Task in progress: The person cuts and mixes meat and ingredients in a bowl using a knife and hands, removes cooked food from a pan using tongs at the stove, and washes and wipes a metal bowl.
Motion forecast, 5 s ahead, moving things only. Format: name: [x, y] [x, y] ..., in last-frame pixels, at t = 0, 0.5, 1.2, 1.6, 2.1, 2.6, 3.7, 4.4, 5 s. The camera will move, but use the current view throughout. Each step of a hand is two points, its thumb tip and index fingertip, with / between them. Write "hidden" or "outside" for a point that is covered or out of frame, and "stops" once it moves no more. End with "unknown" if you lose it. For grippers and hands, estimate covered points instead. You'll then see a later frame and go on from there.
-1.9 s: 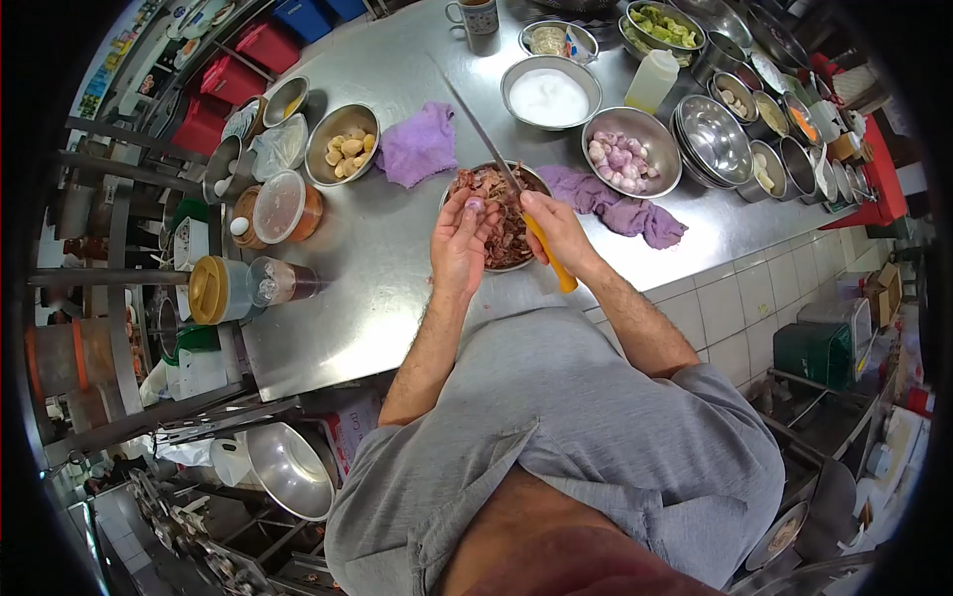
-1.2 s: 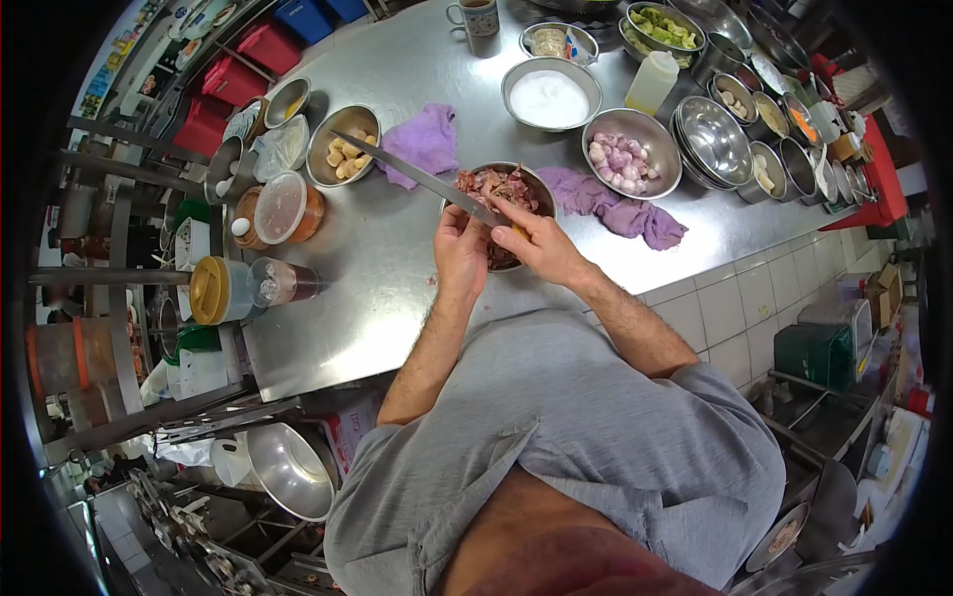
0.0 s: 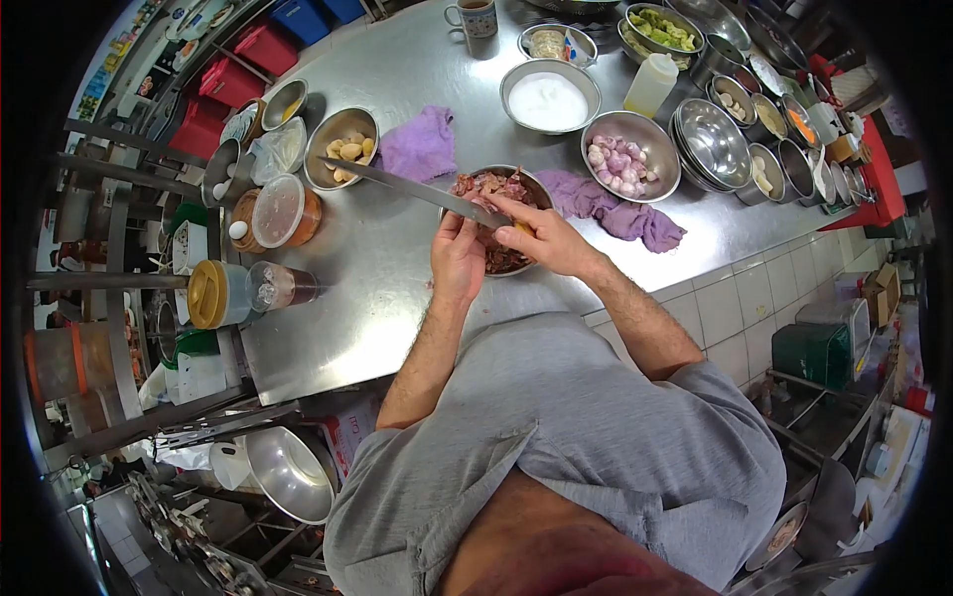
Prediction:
long knife with yellow handle: [454, 203] [455, 194] [452, 199] [466, 192] [435, 225] [448, 240] [589, 242] [584, 228] [581, 218]
small peeled shallot: [472, 215] [480, 212] [479, 213] [463, 217] hidden hidden [604, 177] hidden hidden
clump of reddish-brown shallot skins and stems: [499, 201] [499, 201] [499, 201] [499, 201] [499, 201] [499, 201] [499, 201] [502, 217] [485, 225]
left hand: [470, 213]/[470, 191] [480, 220]/[476, 198] [477, 217]/[473, 197] [444, 212]/[458, 195] [445, 215]/[449, 199] [415, 226]/[420, 209] [618, 191]/[614, 164] [496, 254]/[476, 208] [477, 252]/[469, 214]
right hand: [500, 234]/[493, 195] [498, 231]/[489, 198] [499, 234]/[492, 194] [505, 231]/[512, 192] [485, 221]/[492, 192] [516, 196]/[513, 167] [614, 281]/[619, 250] [528, 225]/[516, 186] [500, 225]/[489, 197]

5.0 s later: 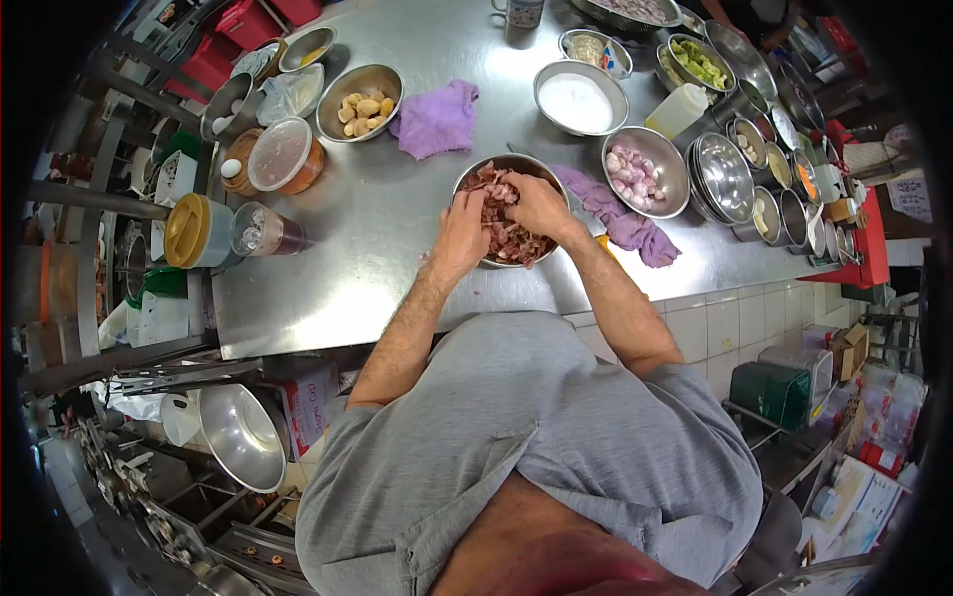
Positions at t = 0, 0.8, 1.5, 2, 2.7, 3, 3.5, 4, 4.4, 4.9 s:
clump of reddish-brown shallot skins and stems: [502, 206] [510, 208] [510, 204] [515, 202] [512, 200] [514, 202] [511, 207] [504, 194] [508, 199] [528, 196]
left hand: [484, 231]/[484, 193] [493, 228]/[488, 184] [500, 207]/[490, 181] [510, 235]/[502, 170] [498, 224]/[495, 190] [504, 229]/[498, 171] [493, 216]/[489, 176] [482, 229]/[473, 179] [481, 219]/[484, 175] [510, 220]/[501, 192]
right hand: [511, 210]/[505, 180] [518, 219]/[502, 180] [521, 228]/[504, 182] [520, 207]/[519, 189] [518, 220]/[520, 189] [533, 211]/[526, 187] [522, 236]/[509, 174] [505, 204]/[503, 167] [519, 211]/[509, 175] [544, 203]/[519, 160]

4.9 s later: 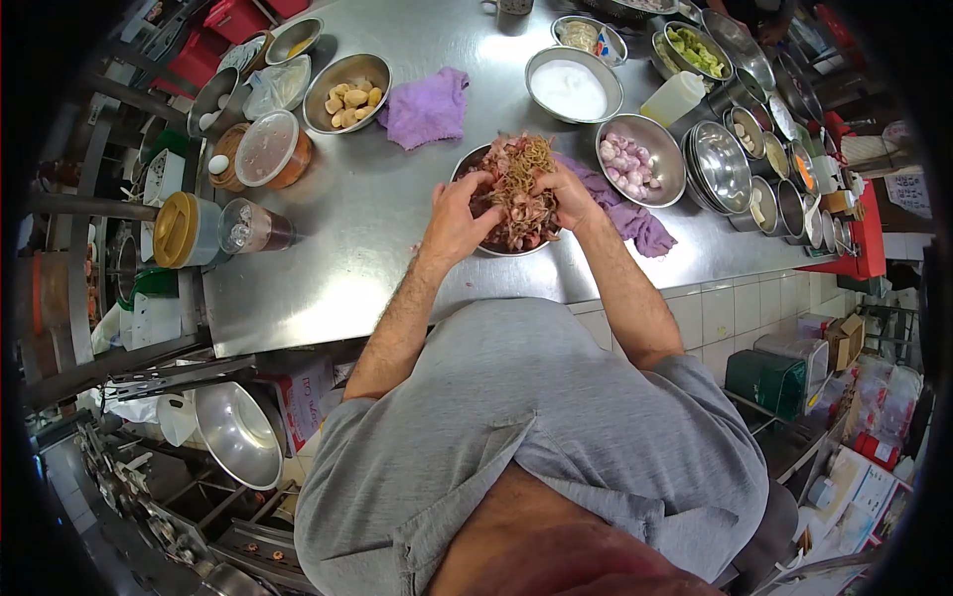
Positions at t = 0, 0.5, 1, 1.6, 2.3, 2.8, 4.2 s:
clump of reddish-brown shallot skins and stems: [520, 186] [513, 186] [507, 193] [511, 193] [510, 212] stops
left hand: [501, 211]/[492, 182] [491, 206]/[480, 185] [488, 207]/[482, 183] [495, 205]/[492, 157] [519, 207]/[518, 178] [506, 199]/[493, 172] [511, 225]/[512, 223]
right hand: [537, 193]/[510, 149] [521, 200]/[522, 151] [518, 190]/[518, 164] [509, 198]/[506, 177] [518, 183]/[521, 187] [530, 184]/[525, 164] [509, 227]/[516, 218]

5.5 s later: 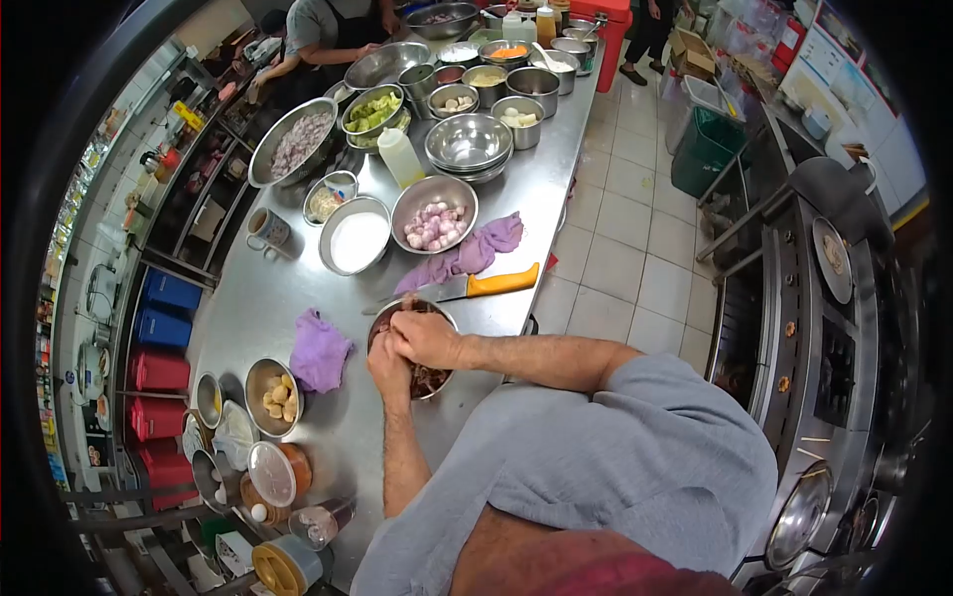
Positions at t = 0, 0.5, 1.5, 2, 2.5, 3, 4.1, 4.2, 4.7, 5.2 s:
left hand: [386, 332]/[394, 335] [405, 335]/[381, 304] [608, 249]/[594, 241] [532, 290]/[517, 273] [413, 358]/[401, 353] [394, 354]/[386, 355] [622, 122]/[611, 117] [653, 118]/[644, 113] [760, 149]/[756, 147] [709, 225]/[709, 225]
right hand: [396, 340]/[404, 333] [438, 300]/[438, 314] [601, 228]/[596, 239] [536, 259]/[528, 271] [412, 331]/[415, 332] [440, 337]/[421, 312] [714, 233]/[710, 226] [735, 242]/[733, 236] [861, 339]/[861, 346] [877, 460]/[862, 467]

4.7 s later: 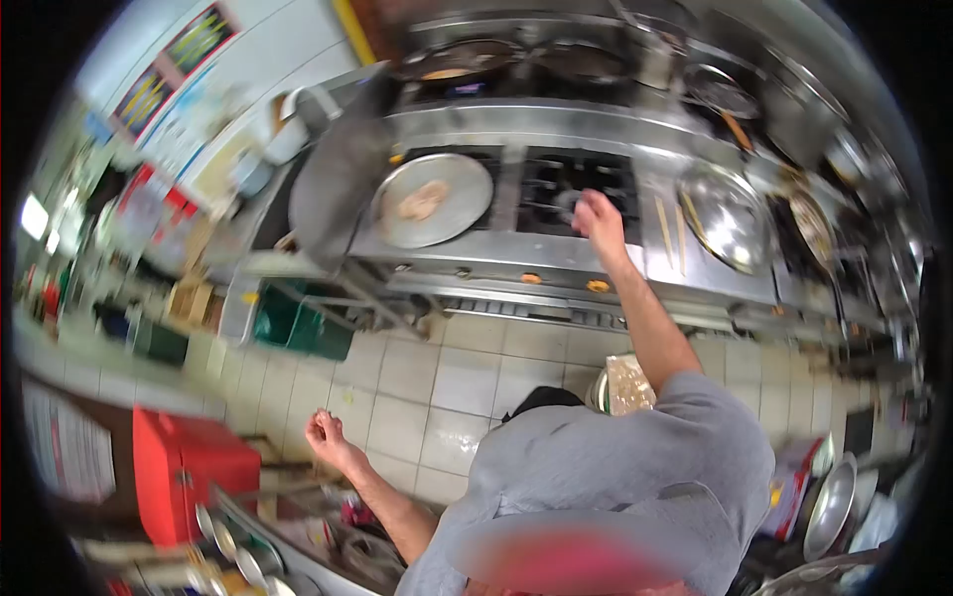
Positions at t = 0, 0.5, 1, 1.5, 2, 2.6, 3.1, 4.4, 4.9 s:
wire mesh skimmer: [718, 92] [718, 92] [709, 85] [569, 38] [459, 32] [442, 26] [439, 24] [442, 45] [454, 29]
golden fried piece of meat: [444, 73] [444, 73] [444, 73] [444, 73] [444, 73] [434, 69] [430, 68] [422, 63] [430, 41]
left hand: [321, 413]/[319, 414] [418, 411]/[420, 417] [432, 364]/[430, 370] [425, 338]/[421, 342] [429, 372]/[428, 376] [434, 379]/[432, 384] stops
right hand: [579, 205]/[582, 194] [685, 114]/[682, 131] [684, 92]/[684, 92] [602, 110]/[593, 106] [517, 73]/[516, 74] [504, 72]/[501, 72] [508, 79]/[505, 77] [493, 64]/[493, 67] [485, 61]/[492, 60]

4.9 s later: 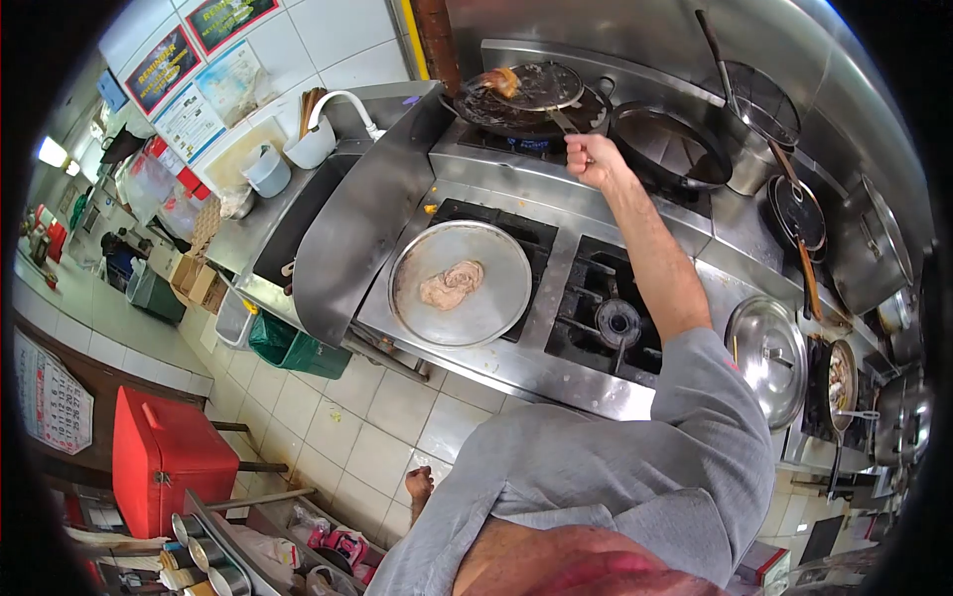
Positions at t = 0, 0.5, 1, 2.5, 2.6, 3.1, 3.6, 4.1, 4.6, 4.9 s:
wire mesh skimmer: [539, 88] [554, 97] [549, 102] [548, 97] [556, 104] [587, 116] [549, 121] hidden hidden hidden
golden fried piece of meat: [500, 82] [515, 89] [515, 100] [509, 232] [509, 232] hidden hidden hidden hidden hidden
steel stove drip tray: hidden hidden hidden hidden hidden hidden hidden [470, 380] [470, 384] [462, 414]
left hand: [426, 467]/[425, 469] [428, 460]/[425, 463] [428, 453]/[426, 456] [381, 434]/[384, 435] [363, 410]/[365, 407] [476, 277]/[470, 277] [448, 395]/[446, 393] [471, 377]/[470, 376] [473, 379]/[468, 386] [447, 445]/[443, 449]
right hand: [566, 137]/[576, 140] [584, 143]/[596, 146] [580, 139]/[594, 143] [583, 162]/[581, 165] [590, 169]/[582, 169] [625, 174]/[613, 176] [566, 136]/[557, 143] [605, 202]/[598, 198] [512, 400]/[517, 384] [502, 443]/[507, 435]

